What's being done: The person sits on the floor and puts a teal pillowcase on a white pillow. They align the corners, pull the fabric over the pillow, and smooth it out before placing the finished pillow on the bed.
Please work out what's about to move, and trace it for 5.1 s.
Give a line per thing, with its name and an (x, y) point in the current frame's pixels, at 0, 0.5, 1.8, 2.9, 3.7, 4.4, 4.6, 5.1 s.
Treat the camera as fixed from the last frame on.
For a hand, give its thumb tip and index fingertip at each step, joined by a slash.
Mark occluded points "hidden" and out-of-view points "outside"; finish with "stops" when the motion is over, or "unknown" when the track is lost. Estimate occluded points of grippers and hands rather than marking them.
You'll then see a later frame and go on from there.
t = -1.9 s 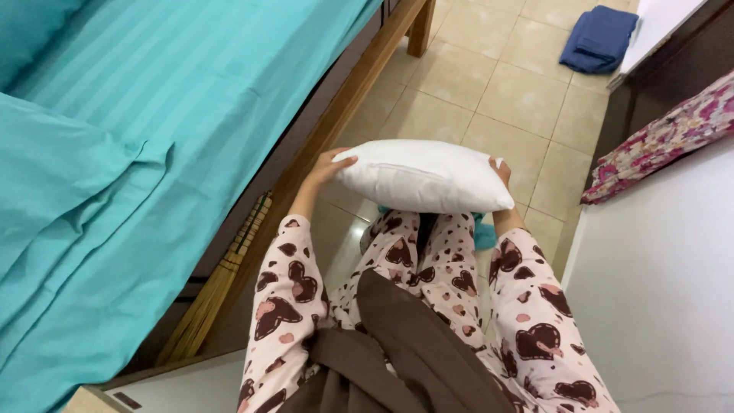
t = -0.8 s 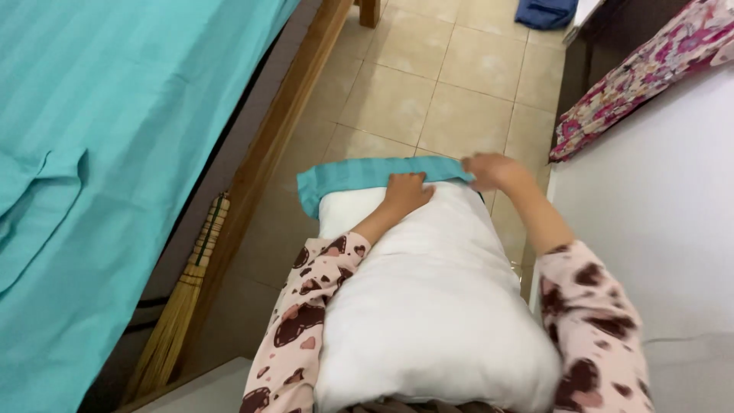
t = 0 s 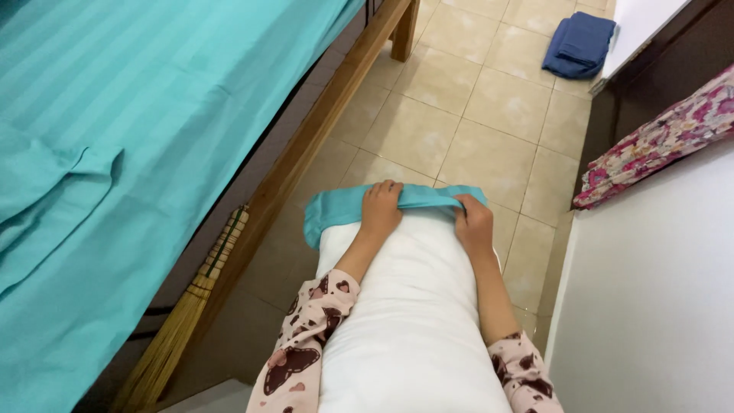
white pillow: (407, 312) (411, 348) (419, 355) (423, 350) (436, 336) (422, 343) (423, 352) (414, 351)
teal pillowcase: (407, 197) (398, 214) (413, 238) (433, 230) (398, 214) (422, 223) (411, 232) (432, 230)
left hand: (396, 206)/(401, 187) (421, 266)/(427, 256) (328, 279)/(321, 270) (330, 230)/(338, 242) (445, 217)/(449, 206) (377, 232)/(380, 213) (391, 272)/(393, 250) (333, 247)/(336, 225)
right hand: (453, 211)/(451, 203) (452, 235)/(449, 213) (504, 291)/(502, 277) (538, 289)/(538, 279) (473, 234)/(473, 212) (470, 257)/(476, 241) (474, 255)/(476, 239) (486, 267)/(497, 261)

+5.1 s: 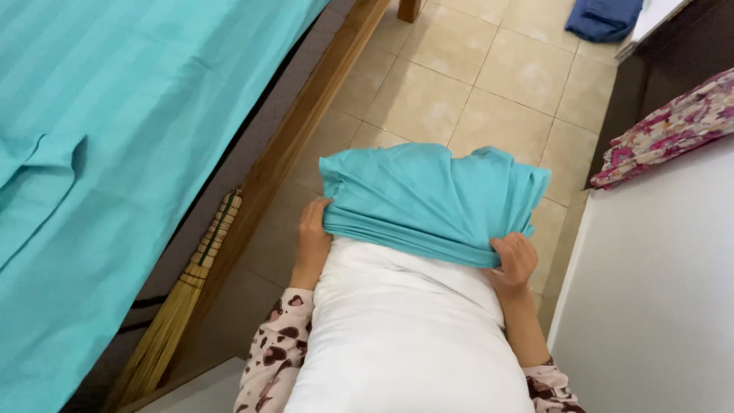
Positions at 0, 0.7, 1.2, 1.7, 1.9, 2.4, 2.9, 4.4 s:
white pillow: (407, 327) (410, 318) (423, 335) (424, 324) (423, 321) (432, 348) (436, 356) (422, 340)
teal pillowcase: (430, 204) (401, 199) (412, 179) (403, 202) (401, 200) (425, 211) (415, 213) (415, 211)
left hand: (326, 220)/(329, 197) (328, 256)/(332, 243) (450, 228)/(464, 185) (475, 273)/(483, 265) (474, 263)/(481, 247) (435, 249)/(417, 258) (458, 276)/(450, 272) (363, 266)/(373, 257)
right hand: (485, 244)/(497, 238) (498, 214)/(499, 196) (489, 220)/(492, 201) (497, 217)/(499, 203) (492, 215)/(496, 202) (515, 259)/(517, 245) (494, 276)/(495, 266) (510, 240)/(506, 241)

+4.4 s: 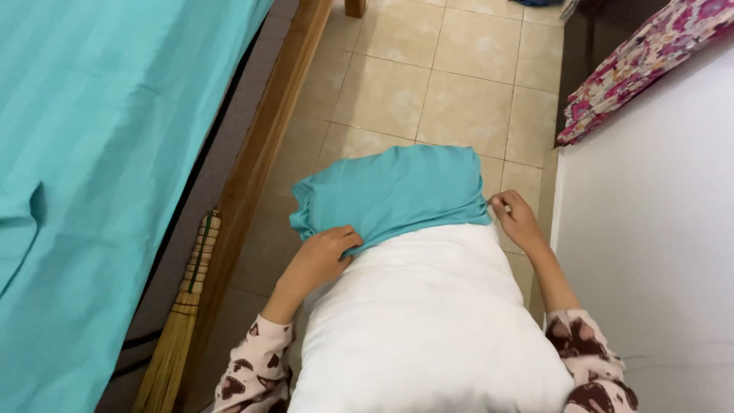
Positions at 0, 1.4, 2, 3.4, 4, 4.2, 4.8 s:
white pillow: (422, 315) (421, 303) (413, 288) (417, 304) (420, 298) (426, 292) (426, 240)
teal pillowcase: (392, 193) (376, 192) (381, 184) (389, 197) (377, 187) (393, 173) (497, 31)
left hand: (349, 254)/(358, 244) (432, 176)/(432, 167) (438, 177)/(435, 168) (399, 154)/(389, 156) (404, 224)/(401, 189) (413, 234)/(421, 206) (410, 193)/(413, 171)
right hand: (491, 204)/(487, 206) (449, 130)/(442, 150) (447, 105)/(458, 102) (464, 191)/(468, 196) (482, 220)/(468, 217) (486, 197)/(486, 194) (367, 108)/(365, 92)

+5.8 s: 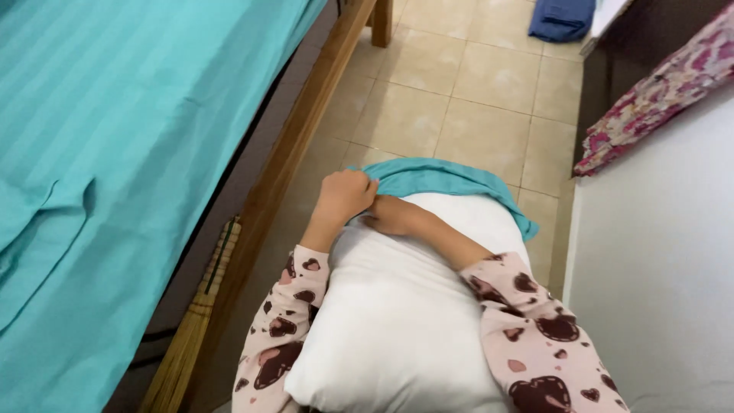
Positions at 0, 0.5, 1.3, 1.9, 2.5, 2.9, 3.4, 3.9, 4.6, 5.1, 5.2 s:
white pillow: (404, 307) (429, 294) (423, 320) (416, 305) (423, 334) (415, 342) (402, 314) (403, 332) (400, 312) (399, 329) (397, 330)
teal pillowcase: (436, 180) (423, 169) (389, 196) (399, 181) (417, 212) (407, 218) (399, 207) (398, 211) (393, 204) stops
left hand: (374, 188)/(360, 193) (404, 202)/(400, 169) (371, 241)/(377, 239) (347, 209)/(354, 193) (343, 294)/(355, 282) (350, 300)/(357, 281) (320, 180)/(319, 185) (291, 194)/(295, 209) (331, 165)/(326, 156) (348, 172)/(344, 174) (346, 181)/(341, 183)
right hand: (370, 225)/(363, 215) (511, 194)/(511, 186) (454, 248)/(467, 212) (510, 194)/(510, 187) (512, 296)/(501, 279) (498, 299)/(493, 282) (465, 171)/(474, 172) (492, 190)/(486, 198) (449, 161)/(451, 153) (447, 169)/(453, 172) (452, 174)/(457, 177)

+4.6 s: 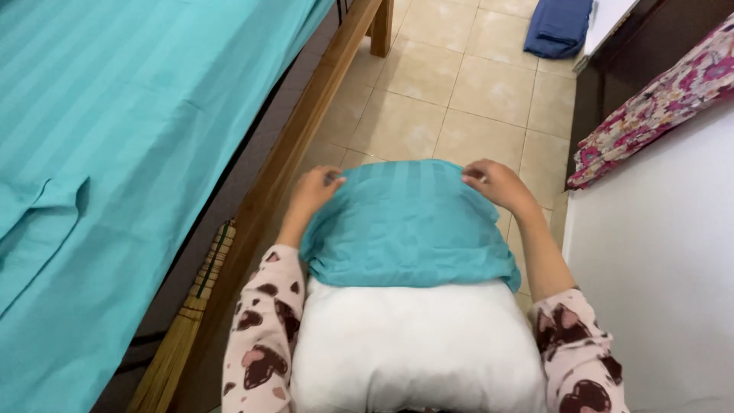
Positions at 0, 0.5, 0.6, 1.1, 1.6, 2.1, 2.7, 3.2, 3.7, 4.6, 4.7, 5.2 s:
white pillow: (415, 338) (417, 360) (416, 364) (412, 371) (418, 383) (416, 358) (416, 362) (417, 355) (419, 377) (425, 338) (429, 345) (428, 348)
teal pillowcase: (406, 226) (410, 232) (408, 229) (414, 231) (415, 214) (415, 230) (406, 229) (410, 230) (407, 250) (412, 217) (410, 218) (397, 231)
left hand: (343, 186)/(337, 177) (363, 197)/(359, 199) (361, 207)/(357, 209) (369, 228)/(361, 231) (366, 270)/(358, 271) (334, 228)/(334, 227) (314, 247)/(317, 256) (338, 275)/(337, 254) (358, 300)/(354, 290) (326, 187)/(322, 193) (316, 187)/(314, 197) (291, 240)/(297, 248)
right hand: (463, 184)/(465, 175) (463, 194)/(469, 196) (470, 200)/(475, 203) (457, 236)/(458, 238) (471, 257)/(474, 257) (499, 216)/(500, 212) (504, 239)/(505, 245) (503, 248)/(507, 241) (482, 314)/(488, 311) (495, 209)/(497, 210) (495, 213)/(497, 216) (495, 240)/(495, 243)

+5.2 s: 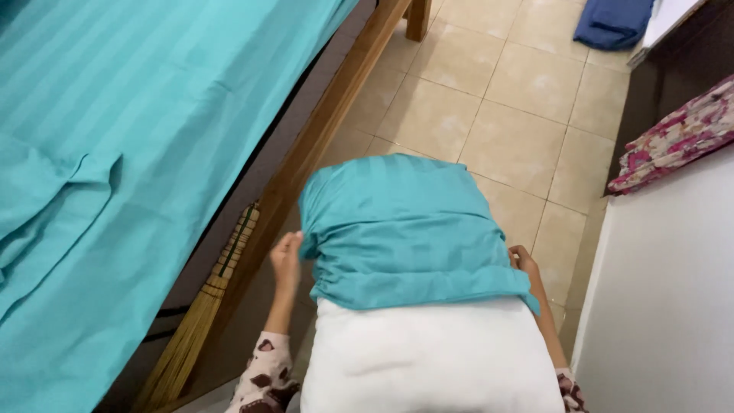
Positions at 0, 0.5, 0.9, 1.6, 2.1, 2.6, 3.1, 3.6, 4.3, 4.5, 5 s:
white pillow: (429, 353) (430, 355) (434, 350) (437, 364) (443, 373) (436, 385) (432, 354) (458, 164) (449, 163) (452, 135) (454, 147)
teal pillowcase: (407, 233) (410, 232) (416, 229) (434, 238) (434, 243) (440, 248) (431, 230) (407, 227) (377, 208) (431, 204) (431, 217)
left hand: (301, 235)/(307, 243) (319, 270)/(327, 270) (316, 321)/(310, 323) (323, 307)/(316, 307) (357, 315)/(356, 292) (333, 315)/(333, 300) (342, 309)/(346, 270) (347, 158)/(355, 162) (308, 126)/(315, 147) (304, 137)/(314, 154) (288, 116)/(303, 136)
right hand: (509, 250)/(508, 253) (512, 254)/(511, 258) (517, 257)/(517, 260) (576, 268)/(563, 268) (553, 316)/(553, 328) (574, 384)/(591, 389) (531, 325)/(539, 292) (538, 200)/(559, 185) (584, 133)/(587, 138) (591, 126)/(591, 137) (610, 94)/(611, 111)

